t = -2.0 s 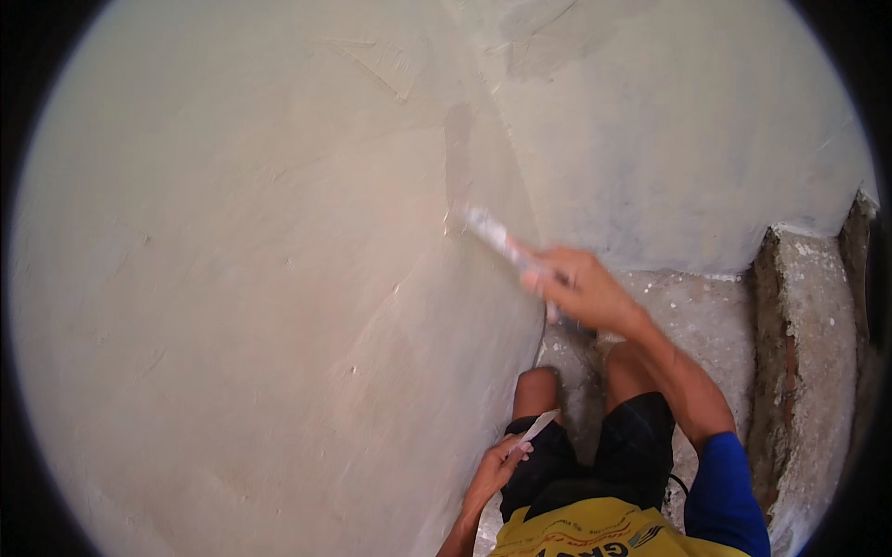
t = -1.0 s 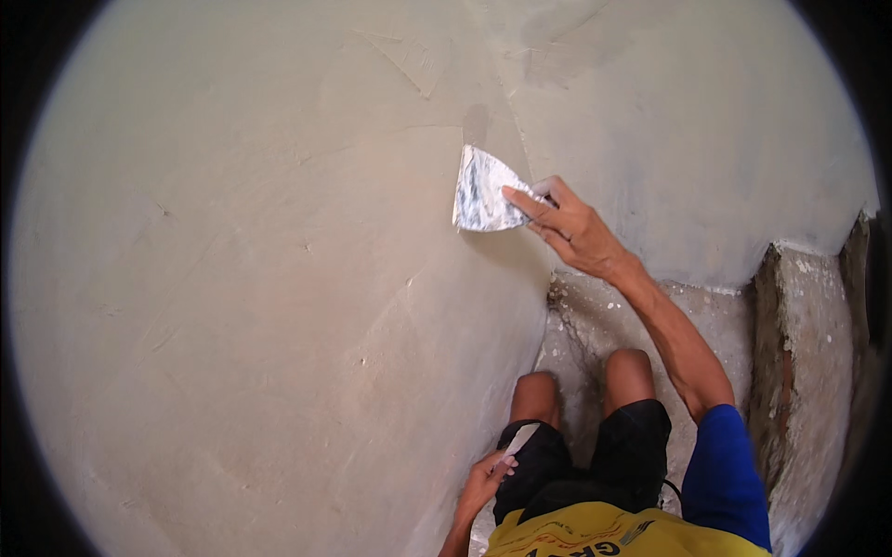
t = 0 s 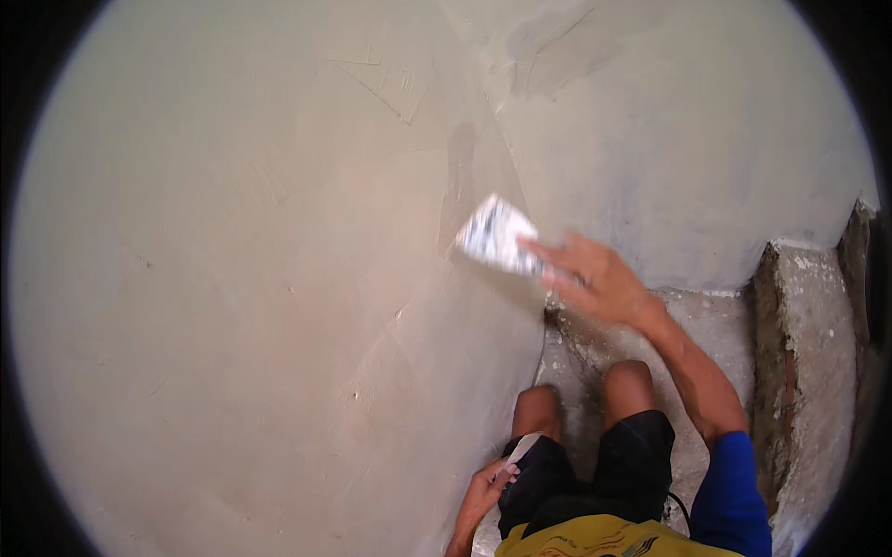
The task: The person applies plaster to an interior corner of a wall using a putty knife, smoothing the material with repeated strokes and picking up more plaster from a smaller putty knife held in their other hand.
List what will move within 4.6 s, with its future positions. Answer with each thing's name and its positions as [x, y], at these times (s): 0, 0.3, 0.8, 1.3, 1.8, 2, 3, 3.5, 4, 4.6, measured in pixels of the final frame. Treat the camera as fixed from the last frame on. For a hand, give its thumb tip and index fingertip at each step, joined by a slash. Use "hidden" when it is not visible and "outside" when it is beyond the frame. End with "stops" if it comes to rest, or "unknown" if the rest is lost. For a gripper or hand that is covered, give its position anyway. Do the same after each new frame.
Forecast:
wide putty knife with black handle: [519, 249] [509, 135] [512, 154] [508, 182] [539, 224] [562, 202] [538, 183] [503, 170] [491, 320] [502, 221]
right hand: [541, 294]/[515, 255] [533, 164]/[509, 133] [530, 194]/[517, 151] [519, 207]/[509, 168] [546, 233]/[536, 202] [546, 182]/[531, 164] [535, 200]/[520, 172] [519, 196]/[501, 163] [524, 335]/[497, 292] [504, 238]/[490, 209]

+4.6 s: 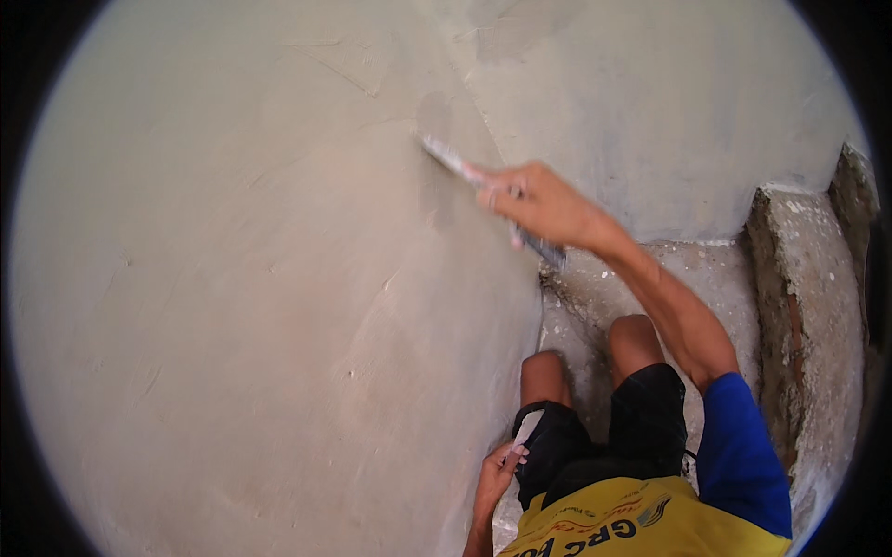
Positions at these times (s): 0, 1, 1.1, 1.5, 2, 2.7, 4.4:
wide putty knife with black handle: [482, 185] [539, 193] [548, 221] [622, 251] [638, 259] [631, 244] [459, 351]
narrow putty knife: [520, 437] [524, 429] [528, 426] [535, 414] [548, 345] [569, 333] [565, 423]
left hand: [520, 447]/[528, 450] [525, 440]/[532, 443] [526, 438]/[536, 443] [527, 422]/[543, 424] [534, 353]/[554, 354] [559, 352]/[572, 346] [562, 385]/[574, 382]
right hand: [486, 201]/[469, 175] [565, 224]/[534, 232] [577, 234]/[558, 262] [648, 239]/[623, 278] [644, 282]/[634, 281] [647, 268]/[643, 253] [503, 376]/[459, 327]

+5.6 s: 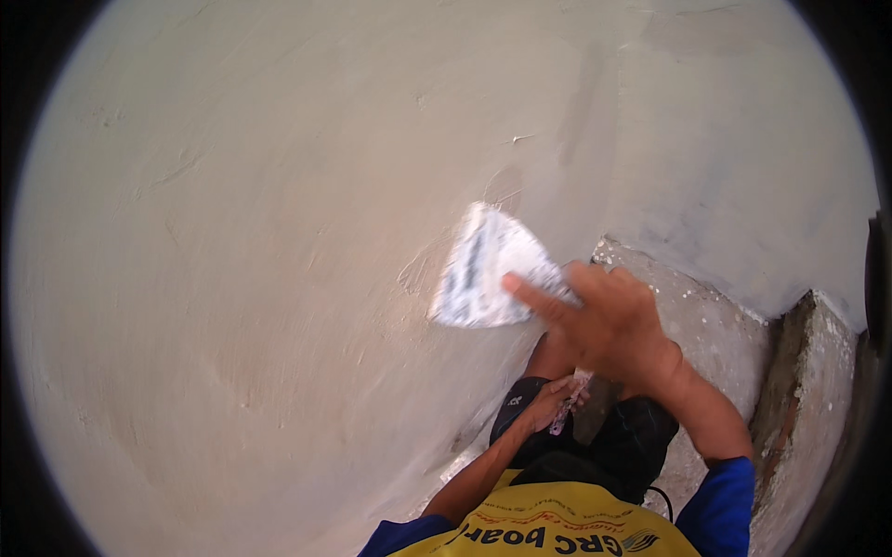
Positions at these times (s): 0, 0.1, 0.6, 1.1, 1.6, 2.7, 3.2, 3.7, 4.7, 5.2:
wide putty knife with black handle: [519, 281] [565, 255] [512, 256] [563, 228] [587, 218] [524, 279] [544, 288] [544, 227] [543, 224] [580, 235]
narrow putty knife: [570, 397] [576, 385] [564, 410] [567, 407] [575, 385] [561, 417] [571, 391] stops
right hand: [571, 315]/[520, 272] [602, 294]/[557, 249] [525, 311]/[522, 248] [570, 289]/[571, 213] [597, 281]/[590, 207] [547, 341]/[530, 269] [576, 302]/[544, 279] [588, 238]/[537, 231] [548, 269]/[553, 216] [576, 255]/[580, 210]

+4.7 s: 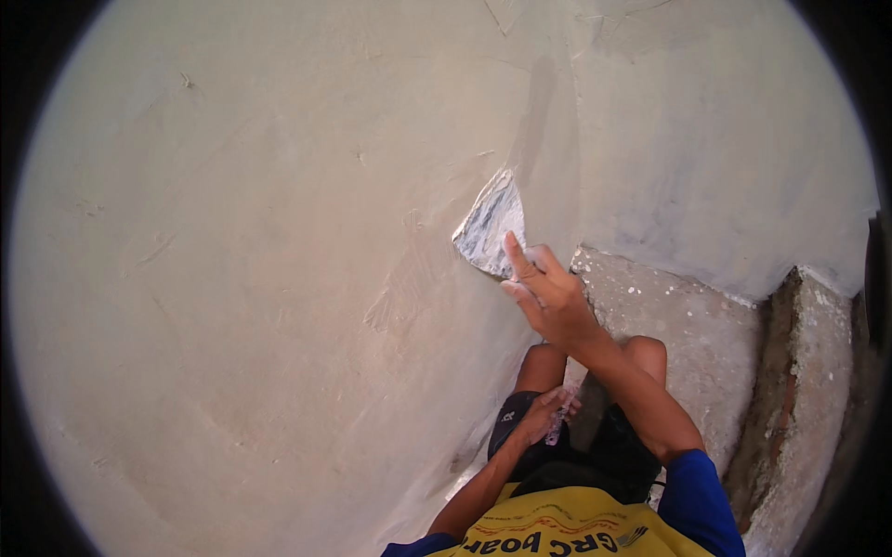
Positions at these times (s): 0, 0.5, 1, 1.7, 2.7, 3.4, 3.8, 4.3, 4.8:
wide putty knife with black handle: [505, 248] [539, 254] [546, 265] [558, 231] [434, 424] [452, 331] [501, 304] [576, 327] [671, 296]
narrow putty knife: [563, 401] [562, 398] [557, 416] [566, 393] [572, 389] [561, 413] [555, 427] [558, 396] [566, 351]
left hand: [563, 392]/[575, 394] [560, 393]/[573, 395] [558, 393]/[571, 397] [561, 394]/[572, 397] [566, 392]/[575, 399] [565, 392]/[574, 395] [564, 398]/[573, 401] [556, 394]/[569, 394] [563, 348]/[577, 354]
right hand: [515, 290]/[512, 240] [536, 274]/[538, 230] [535, 312]/[542, 250] [541, 258]/[546, 220] [467, 457]/[450, 393] [481, 405]/[460, 329] [517, 370]/[502, 301] [598, 359]/[581, 334] [676, 320]/[664, 325]

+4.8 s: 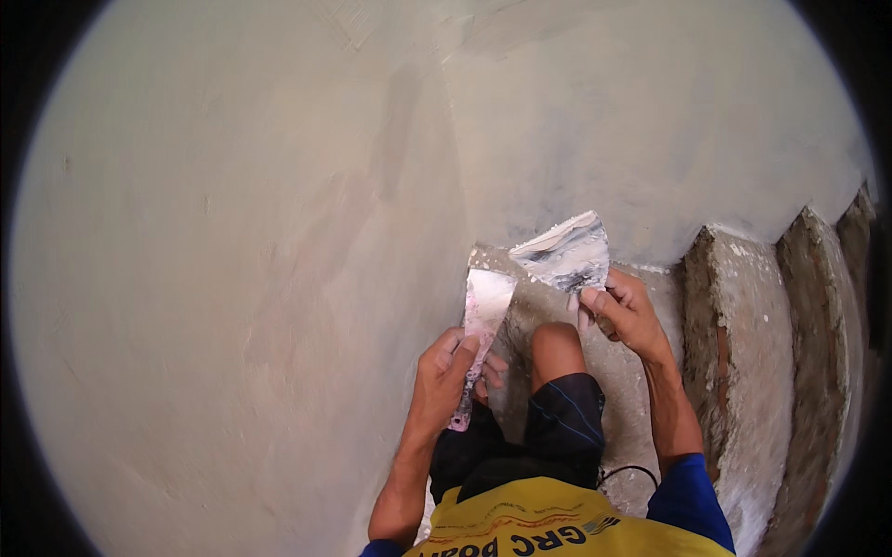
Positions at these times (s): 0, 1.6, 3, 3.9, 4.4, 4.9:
wide putty knife with black handle: [578, 269] [597, 144] [582, 64] [567, 41] [571, 77] [598, 49]
narrow putty knife: [478, 338] [478, 382] [488, 383] stops
left hand: [474, 336]/[490, 341] [474, 380]/[485, 383] [482, 383]/[494, 386] unknown
right hand: [588, 291]/[576, 299] [617, 178]/[605, 136] [602, 73]/[566, 61] [595, 44]/[550, 35] [598, 87]/[558, 76] [621, 58]/[589, 45]

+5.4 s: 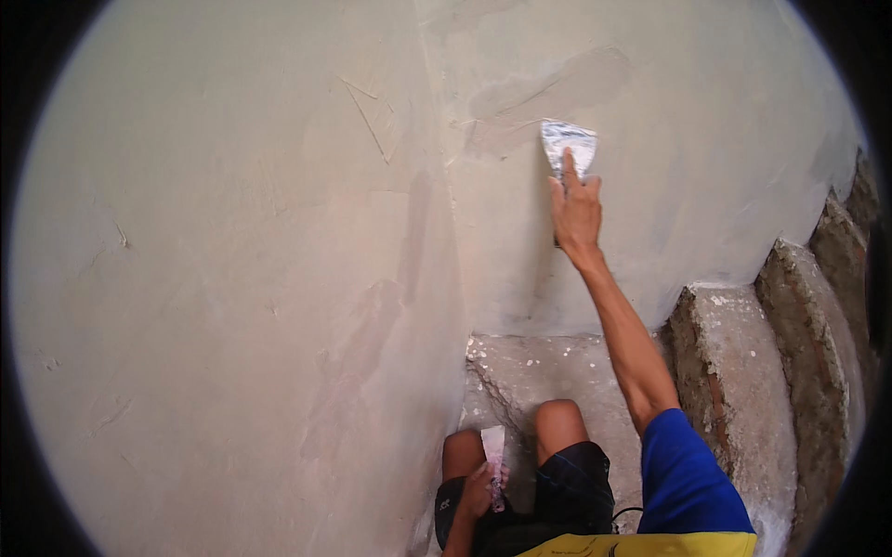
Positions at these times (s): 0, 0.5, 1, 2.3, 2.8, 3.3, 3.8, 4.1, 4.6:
wide putty knife with black handle: [569, 162] [558, 206] [525, 166] [514, 145] [516, 156] [531, 149] [532, 192] [550, 173] [531, 208]
right hand: [553, 186]/[566, 152] [548, 231]/[556, 197] [511, 189]/[529, 155] [514, 174]/[512, 138] [520, 188]/[516, 150] [513, 170]/[534, 137] [526, 221]/[527, 185] [553, 198]/[550, 165] [533, 233]/[529, 201]

